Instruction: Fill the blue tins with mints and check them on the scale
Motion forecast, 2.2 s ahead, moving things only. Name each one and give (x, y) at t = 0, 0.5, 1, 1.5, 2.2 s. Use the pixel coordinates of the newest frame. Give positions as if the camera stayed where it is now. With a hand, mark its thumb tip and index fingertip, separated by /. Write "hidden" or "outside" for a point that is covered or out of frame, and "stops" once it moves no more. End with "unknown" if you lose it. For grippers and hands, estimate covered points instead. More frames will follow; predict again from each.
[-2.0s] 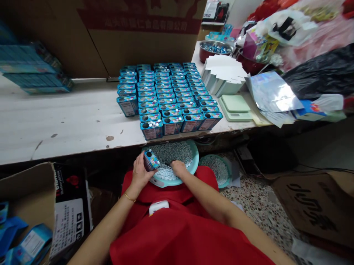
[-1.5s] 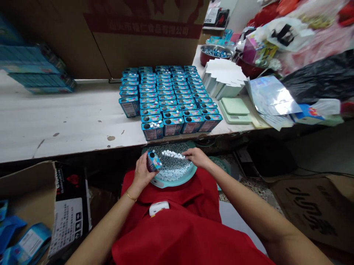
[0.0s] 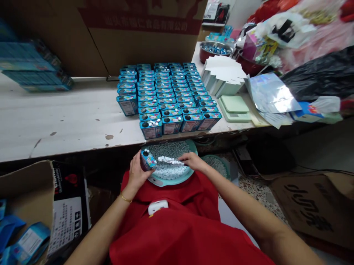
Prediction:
metal scoop: (170, 160) (163, 154) (169, 155) (182, 155) (177, 168)
blue mint tin: (148, 159) (152, 160) (157, 161) (157, 159) (122, 118)
right hand: (182, 163)/(176, 162) (173, 152)/(171, 153) (181, 152)/(178, 154) (194, 156)/(188, 156) (189, 169)/(182, 169)

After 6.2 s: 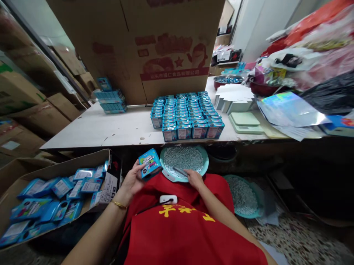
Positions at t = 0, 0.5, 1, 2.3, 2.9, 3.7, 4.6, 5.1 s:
metal scoop: (180, 172) (182, 166) (194, 165) (184, 153) (178, 152) hidden (180, 153) (187, 151)
blue mint tin: (149, 163) (151, 195) (156, 188) (171, 157) (172, 158) (158, 154) (170, 157) (169, 155)
left hand: (146, 165)/(145, 157) (148, 193)/(153, 190) (152, 193)/(155, 184) (171, 160)/(171, 154) (171, 161)/(173, 155) (157, 157)/(154, 152) (169, 160)/(170, 153) (165, 159)/(166, 153)
right hand: (189, 175)/(183, 170) (190, 171)/(185, 166) (202, 165)/(199, 167) (195, 155)/(190, 155) (186, 151)/(186, 153) unknown

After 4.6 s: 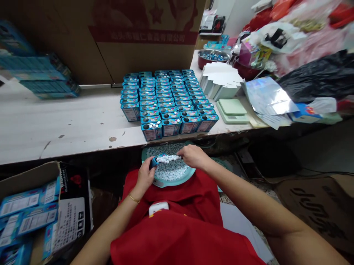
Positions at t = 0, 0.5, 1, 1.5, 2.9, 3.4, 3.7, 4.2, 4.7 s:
metal scoop: (169, 158) (177, 154) (165, 163) (169, 156) (165, 163) (169, 156) (166, 159) (174, 153) (167, 159)
blue mint tin: (154, 162) (154, 160) (139, 160) (153, 163) (142, 158) (148, 162) (154, 163) (149, 163) (153, 162)
left hand: (154, 167)/(155, 157) (149, 167)/(149, 158) (138, 167)/(133, 159) (152, 167)/(151, 158) (141, 165)/(137, 158) (148, 166)/(145, 158) (153, 168)/(153, 160) (149, 169)/(145, 162) (154, 167)/(151, 159)
right hand: (185, 157)/(179, 159) (190, 155)/(185, 156) (169, 164)/(164, 162) (184, 157)/(176, 158) (168, 164)/(163, 163) (183, 158)/(176, 157) (183, 158)/(176, 161) (188, 152)/(180, 151) (181, 158)/(174, 156)

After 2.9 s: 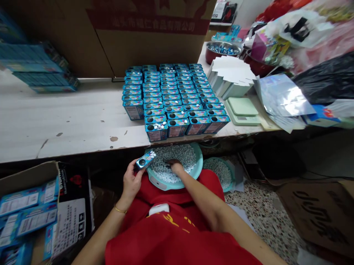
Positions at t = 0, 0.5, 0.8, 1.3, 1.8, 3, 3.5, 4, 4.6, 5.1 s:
metal scoop: (168, 164) (174, 159) (171, 163) (180, 157) (173, 163) (176, 161) (172, 168) (177, 172) (177, 165) (183, 158)
blue mint tin: (145, 160) (152, 164) (157, 166) (152, 165) (157, 165) (133, 117) stops
blue mint tin: (50, 241) (50, 241) (50, 241) (50, 241) (50, 241) (50, 241) (50, 247) (29, 238) (118, 204) (119, 198)
left hand: (144, 168)/(139, 160) (151, 169)/(148, 161) (156, 172)/(156, 162) (153, 172)/(148, 164) (158, 171)/(154, 162) (84, 151)/(76, 143) (59, 226)/(54, 224) (42, 225)/(34, 223) (114, 198)/(117, 195) unknown
right hand: (171, 165)/(166, 163) (189, 162)/(182, 160) (189, 163)/(182, 165) (196, 158)/(187, 155) (188, 164)/(180, 160) (186, 169)/(184, 163) (182, 174)/(180, 171) (187, 177)/(184, 174) (187, 167)/(182, 165) (190, 160)/(188, 162)

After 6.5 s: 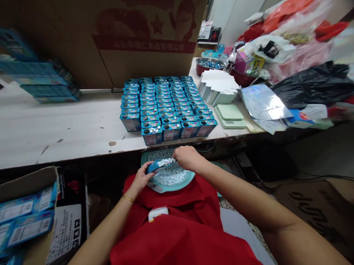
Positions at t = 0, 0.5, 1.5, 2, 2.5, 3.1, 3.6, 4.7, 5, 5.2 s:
metal scoop: (166, 162) (178, 155) (165, 160) (170, 158) (165, 171) (171, 161) (162, 161) (168, 161) (161, 162) (162, 161)
blue mint tin: (153, 168) (152, 165) (149, 166) (150, 165) (141, 164) (148, 166) (152, 165) (145, 165) (149, 166) (147, 167)
left hand: (154, 173)/(154, 163) (148, 171)/(146, 162) (150, 171)/(148, 163) (148, 171)/(146, 163) (139, 172)/(134, 164) (146, 172)/(144, 164) (151, 171)/(151, 163) (143, 171)/(139, 164) (148, 172)/(148, 164) (146, 173)/(145, 165)
right hand: (178, 158)/(175, 159) (190, 156)/(185, 158) (181, 159)/(175, 160) (183, 157)/(178, 159) (170, 173)/(166, 172) (183, 162)/(176, 163) (172, 157)/(170, 160) (181, 164)/(175, 164) (176, 161)/(172, 164) (173, 160)/(172, 163)

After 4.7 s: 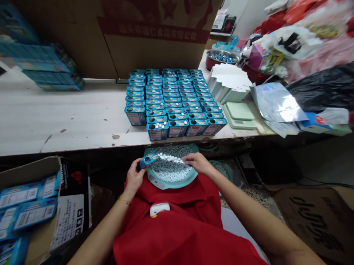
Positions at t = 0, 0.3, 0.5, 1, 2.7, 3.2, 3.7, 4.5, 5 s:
metal scoop: (172, 158) (165, 160) (166, 158) (184, 157) (178, 158) (165, 167) (174, 156) (171, 162) (168, 166)
blue mint tin: (148, 160) (152, 162) (150, 163) (140, 150) (134, 120) stops
blue mint tin: (35, 214) (35, 214) (35, 214) (35, 214) (132, 205) (139, 177) (159, 161) (151, 160) (148, 159)
left hand: (146, 167)/(142, 159) (151, 168)/(151, 160) (148, 169)/(148, 161) (132, 157)/(132, 146) (130, 218)/(130, 199) (137, 180)/(136, 172) (162, 165)/(159, 157) (153, 163)/(149, 156) (150, 163)/(145, 155)
right hand: (185, 162)/(179, 161) (181, 159)/(176, 162) (179, 159)/(176, 161) (197, 160)/(189, 158) (188, 161)/(185, 164) (174, 170)/(168, 170) (188, 157)/(181, 157) (181, 164)/(179, 167) (181, 169)/(175, 167)

